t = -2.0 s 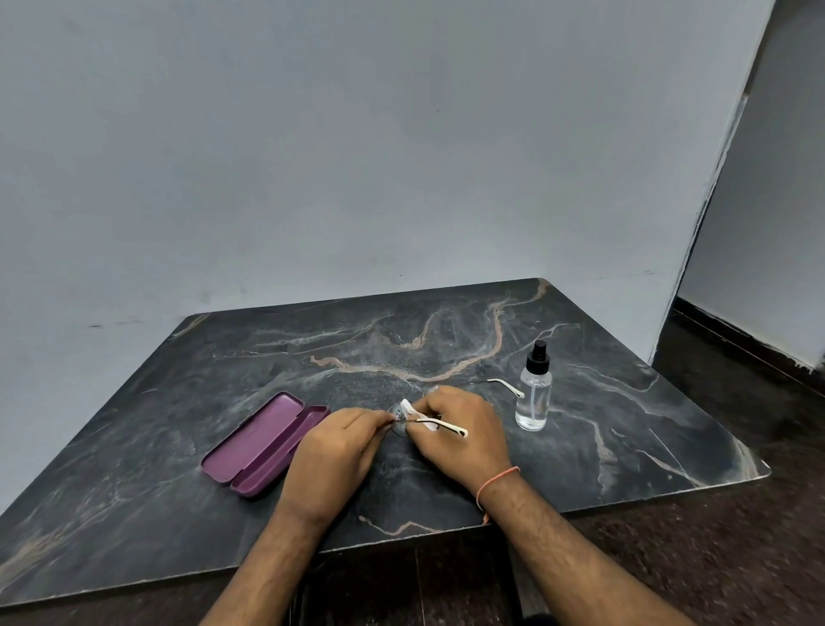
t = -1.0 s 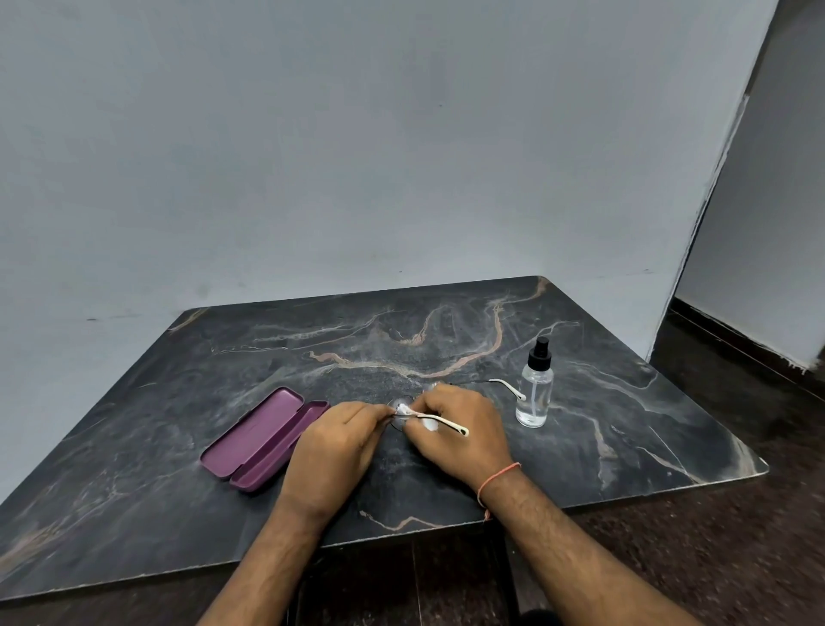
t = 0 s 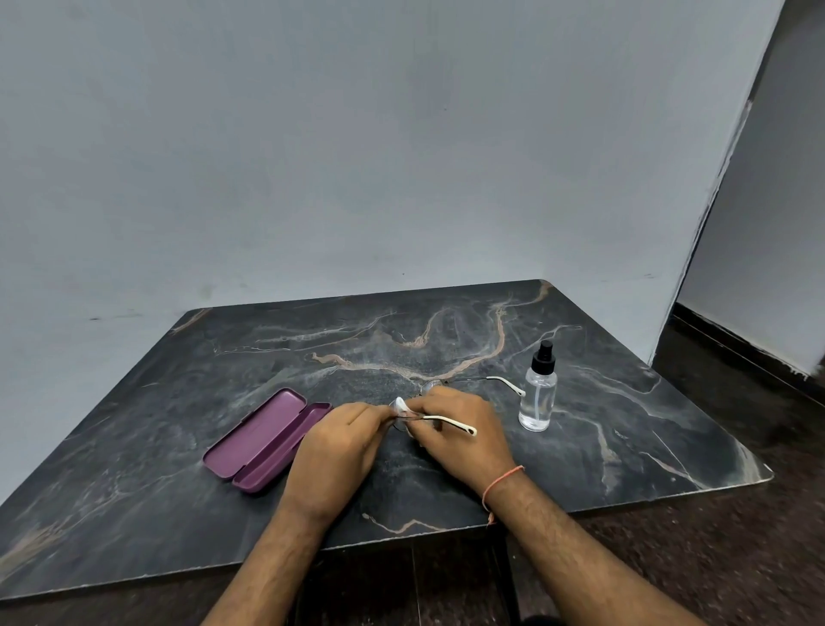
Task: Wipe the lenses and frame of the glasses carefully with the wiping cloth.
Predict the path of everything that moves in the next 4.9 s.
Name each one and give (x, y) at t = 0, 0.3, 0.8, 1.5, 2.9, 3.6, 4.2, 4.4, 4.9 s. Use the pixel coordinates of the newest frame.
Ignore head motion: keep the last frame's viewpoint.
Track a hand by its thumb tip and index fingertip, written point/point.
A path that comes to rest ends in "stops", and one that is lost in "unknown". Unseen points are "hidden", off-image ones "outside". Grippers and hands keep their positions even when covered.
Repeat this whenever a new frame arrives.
wire-rimmed glasses with white temple tips: (420, 401) (419, 400) (418, 400) (420, 399) (410, 398) (397, 405) (401, 406) stops
white wiping cloth: (404, 408) (409, 416) (400, 413) (407, 401) (431, 405) (435, 408) (427, 404) (418, 402) (414, 400)
left hand: (386, 420)/(387, 412) (383, 420)/(385, 409) (382, 419)/(383, 409) (388, 420)/(388, 411) (370, 418)/(370, 407) (360, 408)/(359, 409) (364, 411)/(363, 411) stops
right hand: (403, 407)/(400, 407) (401, 418)/(396, 412) (403, 418)/(399, 411) (406, 401)/(404, 394) (434, 399)/(431, 402) (436, 400)/(437, 408) (429, 400)/(447, 417) (425, 408)/(429, 407) (421, 404)/(420, 407)

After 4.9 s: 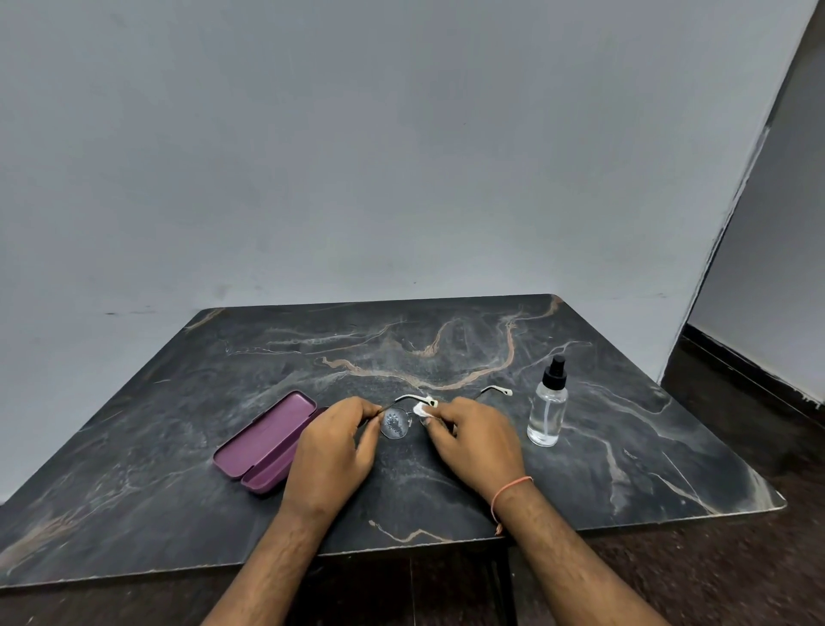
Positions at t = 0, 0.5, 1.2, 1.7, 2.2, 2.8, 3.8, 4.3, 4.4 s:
wire-rimmed glasses with white temple tips: (414, 414) (415, 415) (412, 414) (413, 415) (413, 414) (415, 413) (421, 369) (431, 373) (432, 372)
white wiping cloth: (424, 409) (434, 416) (428, 418) (430, 407) (424, 406) (447, 413) (410, 393) (404, 399) (410, 394)
left hand: (377, 422)/(375, 419) (376, 420)/(376, 416) (375, 419)/(373, 417) (378, 418)/(376, 417) (379, 418)/(376, 417) (375, 417)/(374, 415) (375, 381)/(370, 379) (383, 385)/(379, 384) (382, 387)/(378, 386)
right hand: (431, 413)/(429, 416) (441, 417)/(452, 437) (437, 424)/(439, 437) (438, 410)/(447, 431) (435, 411)/(444, 432) (449, 413)/(462, 435) (417, 384)/(410, 390) (419, 388)/(401, 386) (420, 389)/(406, 381)

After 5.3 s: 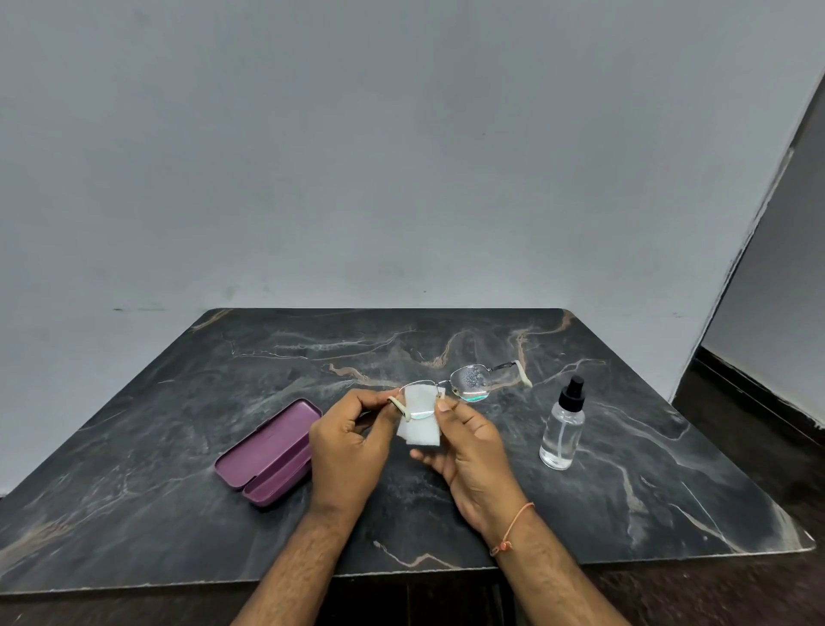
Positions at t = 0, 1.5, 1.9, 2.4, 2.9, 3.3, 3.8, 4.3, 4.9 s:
white wiping cloth: (421, 414) (429, 391) (428, 390) (417, 393) (412, 419) (428, 417) (429, 429) (412, 412) (427, 412)
left hand: (391, 406)/(392, 403) (393, 408)/(396, 403) (392, 407)/(393, 406) (395, 407)/(394, 395) (396, 403)/(393, 396) (394, 405)/(392, 397) (389, 404)/(389, 396) (390, 407)/(389, 399) (382, 397)/(379, 392)
right hand: (435, 404)/(419, 396) (433, 411)/(436, 390) (434, 408)/(441, 378) (430, 409)/(422, 390) (427, 412)/(417, 402) (430, 411)/(429, 400) (426, 409)/(422, 407) (426, 414)/(416, 397) (427, 416)/(435, 393)

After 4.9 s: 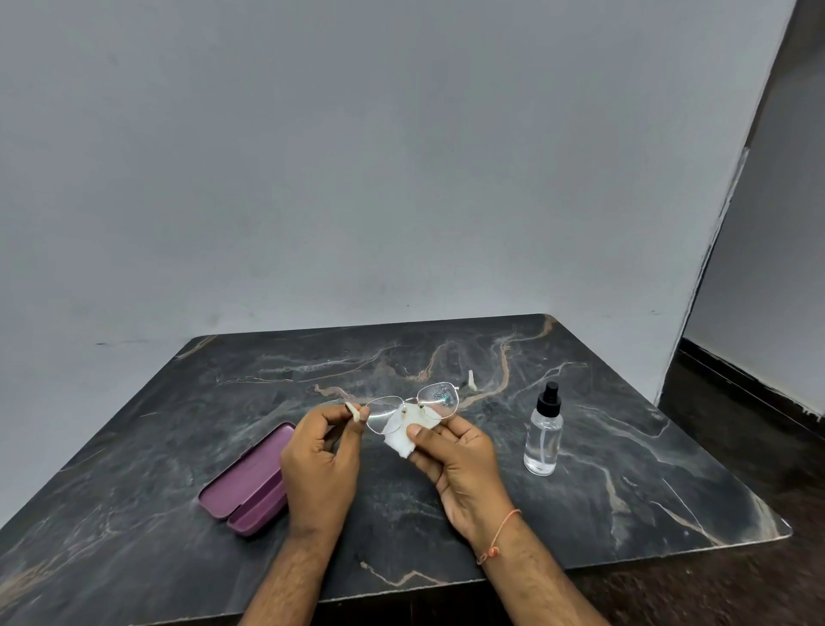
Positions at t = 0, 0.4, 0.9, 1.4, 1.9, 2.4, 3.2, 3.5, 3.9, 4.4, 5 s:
white wiping cloth: (409, 427) (425, 416) (446, 410) (432, 417) (435, 412) (445, 415) (437, 414) (446, 419) (441, 413) (443, 405) (438, 409)
left hand: (362, 415)/(359, 410) (358, 418)/(357, 412) (369, 418)/(367, 413) (361, 418)/(358, 414) (366, 419)/(363, 415) (359, 416)/(357, 413) (365, 421)/(363, 417) (367, 421)/(366, 416) stops
right hand: (409, 431)/(416, 408) (450, 414)/(437, 399) (457, 414)/(456, 395) (455, 419)/(441, 404) (458, 421)/(441, 406) (454, 423)/(452, 401) (457, 415)/(446, 402) (458, 415)/(452, 398) (461, 412)/(448, 401) (464, 409)/(457, 400) (457, 413)/(446, 396)

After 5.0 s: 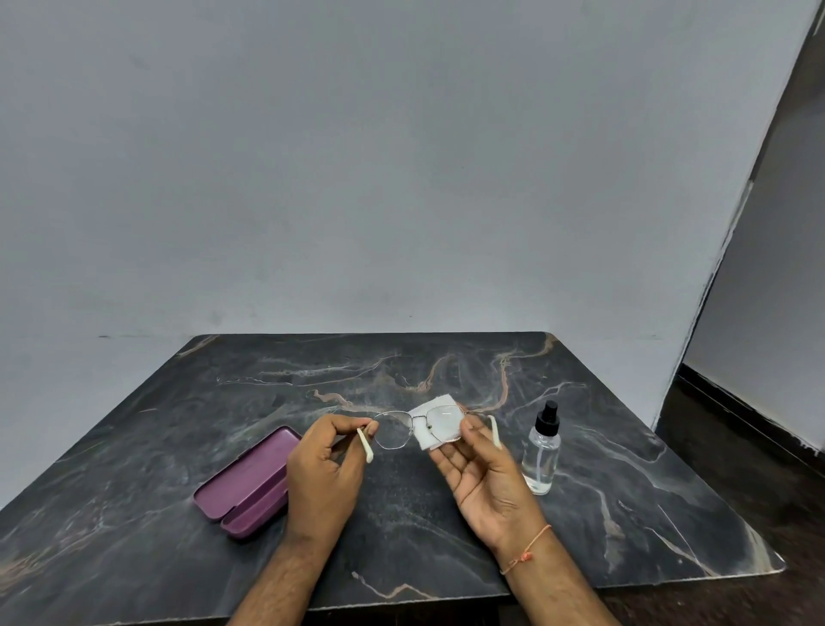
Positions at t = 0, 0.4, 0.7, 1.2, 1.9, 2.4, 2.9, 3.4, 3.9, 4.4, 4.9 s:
wire-rimmed glasses with white temple tips: (418, 419) (415, 417) (414, 421) (415, 424) (391, 422) (383, 428) (390, 433) (397, 430) (403, 425) (422, 424) (432, 425)
white wiping cloth: (437, 422) (437, 417) (442, 427) (436, 419) (463, 426) (458, 421) (429, 425) (434, 430) (435, 418) (413, 430) (415, 427)
left hand: (370, 430)/(370, 426) (369, 430)/(368, 426) (367, 429)/(366, 425) (368, 431)/(366, 426) (354, 422)/(351, 422) (362, 423)/(358, 420) (368, 431)/(364, 428) (366, 427)/(362, 426) (368, 427)/(365, 427) (374, 434)/(371, 434) (378, 438)/(375, 436)
right hand: (456, 427)/(445, 410) (458, 427)/(448, 409) (454, 428)/(456, 411) (460, 426)/(448, 404) (463, 428)/(461, 411) (466, 425)/(472, 414) (431, 440)/(423, 429) (435, 441)/(431, 441) (434, 435)/(427, 409) (407, 453)/(400, 432) (404, 448)/(397, 420)

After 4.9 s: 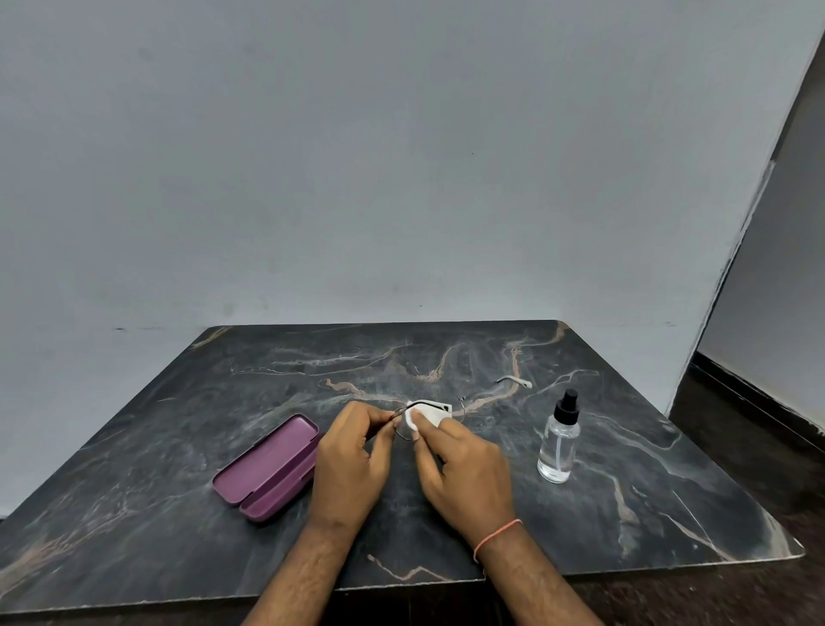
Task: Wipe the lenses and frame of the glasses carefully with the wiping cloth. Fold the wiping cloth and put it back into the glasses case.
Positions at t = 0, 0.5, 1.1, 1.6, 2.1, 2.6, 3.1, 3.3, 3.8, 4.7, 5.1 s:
wire-rimmed glasses with white temple tips: (450, 409) (438, 427) (472, 485) (485, 508) (450, 530) stops
white wiping cloth: (428, 414) (432, 468) (527, 513) (521, 498) (515, 484) (404, 447) (345, 437) (325, 448) (292, 450) (274, 450) (287, 458)
left hand: (390, 425)/(388, 424) (382, 420)/(380, 420) (386, 452)/(384, 451) (389, 460)/(378, 460) (368, 465)/(382, 446) (403, 506)/(397, 426) (327, 477)/(340, 436) (263, 453)/(282, 433) (298, 448)/(294, 433) (250, 465)/(247, 477) (261, 486)/(247, 503)
right hand: (417, 435)/(409, 408) (444, 459)/(439, 475) (538, 486)/(548, 516) (532, 471)/(537, 502) (528, 462)/(535, 484) (411, 431)/(394, 438) (348, 463)/(340, 425) (359, 445)/(336, 430) (297, 413)/(297, 425) (309, 432)/(311, 429) (326, 429)/(333, 429)

